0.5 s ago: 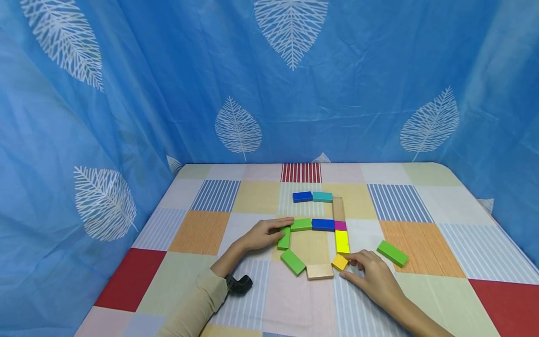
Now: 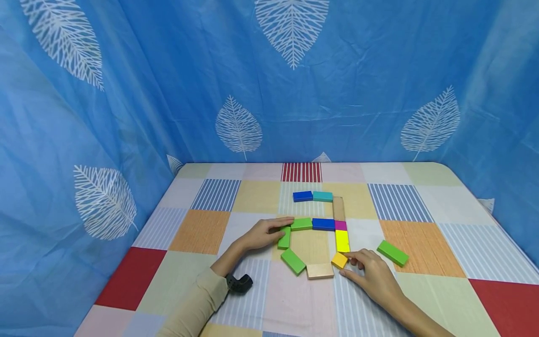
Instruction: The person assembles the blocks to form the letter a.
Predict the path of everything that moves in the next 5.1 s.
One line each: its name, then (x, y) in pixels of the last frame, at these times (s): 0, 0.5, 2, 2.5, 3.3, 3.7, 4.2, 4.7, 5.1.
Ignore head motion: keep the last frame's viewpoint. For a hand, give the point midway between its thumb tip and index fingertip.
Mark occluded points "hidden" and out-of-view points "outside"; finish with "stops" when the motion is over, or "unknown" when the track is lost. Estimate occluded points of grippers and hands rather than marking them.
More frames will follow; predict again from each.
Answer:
right hand: (345, 266) (345, 265) (323, 266) (318, 270) (320, 266) (320, 265) (320, 265) (316, 265) (298, 265)

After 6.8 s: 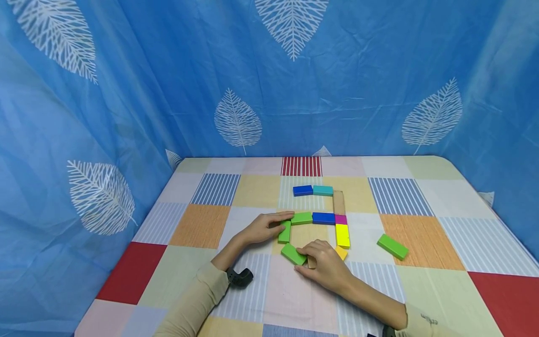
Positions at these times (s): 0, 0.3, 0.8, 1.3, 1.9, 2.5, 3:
green rectangular block: (393, 246) (393, 246) (393, 246) (393, 246) (392, 247) (386, 249) (364, 255)
right hand: (297, 261) (297, 260) (297, 258) (334, 247) (389, 246) (392, 253) (370, 258)

